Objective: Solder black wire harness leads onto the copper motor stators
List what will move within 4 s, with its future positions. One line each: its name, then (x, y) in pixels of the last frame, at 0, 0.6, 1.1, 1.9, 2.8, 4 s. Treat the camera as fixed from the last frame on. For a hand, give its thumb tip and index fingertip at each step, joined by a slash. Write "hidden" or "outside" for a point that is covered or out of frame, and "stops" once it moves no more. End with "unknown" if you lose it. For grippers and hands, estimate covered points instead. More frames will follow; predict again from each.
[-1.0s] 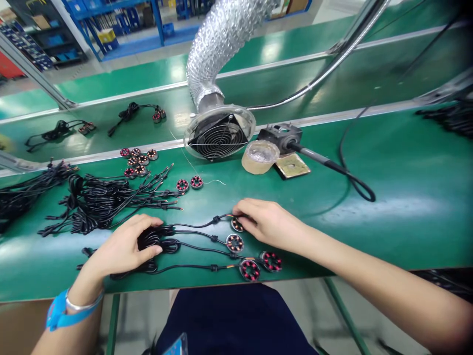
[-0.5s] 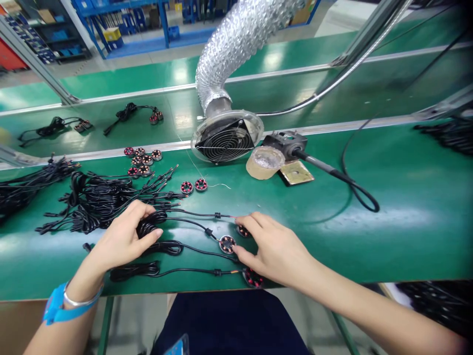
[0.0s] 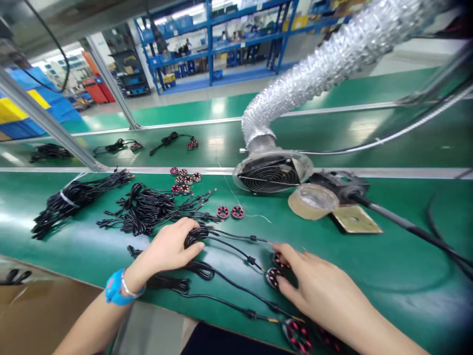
pair of black cables with stators: (229, 243) (242, 240) (253, 243) (241, 241) (175, 127) (186, 140)
left hand: (201, 244)/(199, 229) (196, 246)/(191, 231) (186, 247)/(189, 229) (183, 249)/(187, 232) (167, 128)/(163, 125) (178, 233)/(184, 222)
right hand: (286, 271)/(273, 251) (300, 265)/(273, 228) (301, 264)/(277, 232) (299, 266)/(275, 236) (195, 136)/(198, 131) unknown

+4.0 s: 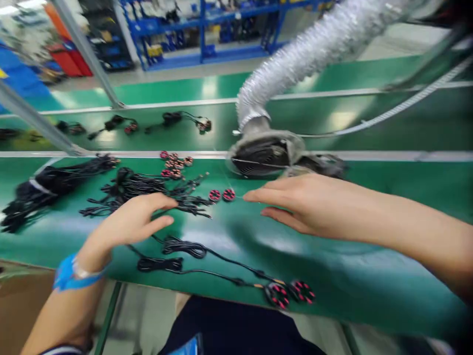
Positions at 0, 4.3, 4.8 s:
copper motor stator: hidden (200, 166) (228, 194)
left hand: (173, 219)/(179, 208) (170, 179)/(168, 159) (165, 189)/(157, 196)

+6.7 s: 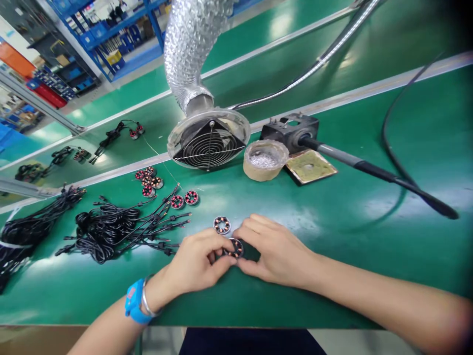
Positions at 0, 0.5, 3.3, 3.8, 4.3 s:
soldering iron: (338, 155) (338, 155) hidden hidden (277, 251)
black wire harness: hidden hidden (100, 227) (67, 229) (99, 284)
thin silver solder wire: (181, 186) (181, 186) (107, 165) (118, 177) (133, 194)
left hand: (234, 261)/(233, 255) (219, 261)/(212, 264) (101, 188)/(102, 195) (78, 195)/(86, 197) (172, 272)/(170, 276)

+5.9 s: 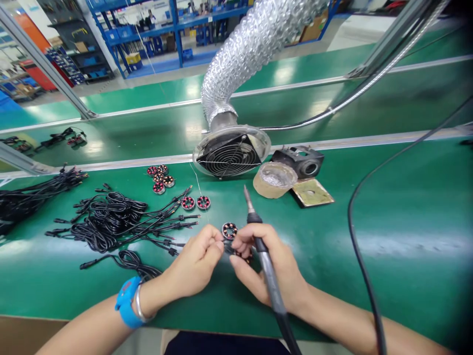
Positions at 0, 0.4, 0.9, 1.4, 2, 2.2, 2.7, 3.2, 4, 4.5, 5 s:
soldering iron: (268, 268) (268, 271) (270, 273) (273, 274) (338, 277) (350, 283) (336, 274) (333, 278) (336, 288) (290, 283) (272, 284)
black wire harness: (132, 261) (135, 258) (131, 263) (133, 258) (135, 253) (137, 255) (140, 253) (142, 253) (144, 252) stops
thin silver solder wire: (199, 185) (204, 204) (206, 212) (206, 214) (207, 207) (208, 209) stops
left hand: (221, 241)/(220, 249) (226, 241)/(222, 255) (226, 254)/(222, 262) (225, 253)/(221, 262) (227, 242)/(223, 251) (226, 245)/(223, 253) (227, 243)/(224, 253) (229, 244)/(225, 253) (231, 243)/(224, 253) (234, 245)/(225, 258) (230, 243)/(224, 256)
right hand: (236, 254)/(238, 240) (237, 253)/(240, 242) (243, 248)/(236, 245) (243, 248)/(237, 240) (285, 249)/(285, 221) (297, 263)/(288, 246) (288, 258)/(283, 253) (287, 263)/(276, 257) (293, 270)/(279, 260) (259, 250)/(246, 241) (249, 254)/(234, 248)

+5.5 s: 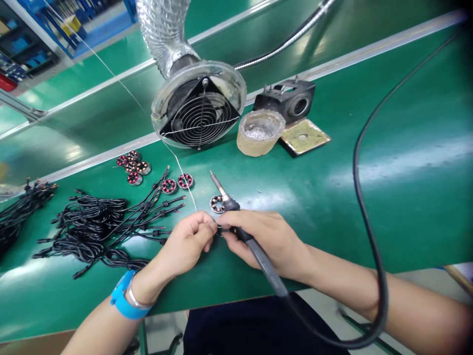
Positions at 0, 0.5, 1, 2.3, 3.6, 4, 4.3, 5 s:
soldering iron: (259, 253) (275, 250) (347, 260) (345, 266) hidden (268, 259) (269, 261) (270, 248)
right hand: (234, 229)/(222, 224) (244, 224)/(227, 219) (291, 245)/(269, 232) (291, 250)/(268, 242) unknown

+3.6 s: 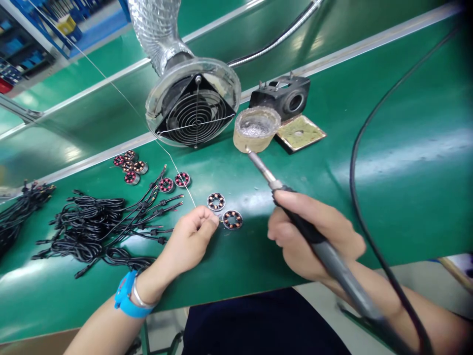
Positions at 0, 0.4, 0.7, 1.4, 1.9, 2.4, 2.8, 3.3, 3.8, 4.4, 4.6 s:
soldering iron: hidden (263, 255) (264, 257) (265, 244) (333, 263) (343, 270) (347, 275) (358, 259) (320, 192) (264, 230) (265, 234)
left hand: (217, 215)/(213, 229) (219, 223)/(216, 238) (219, 224)/(215, 239) (217, 221)/(211, 235) (217, 220)/(212, 234) (216, 221)/(213, 234) (217, 221)/(210, 235) (217, 220)/(211, 235) (216, 220)/(212, 234) (220, 228)/(220, 238) (222, 231)/(225, 241)

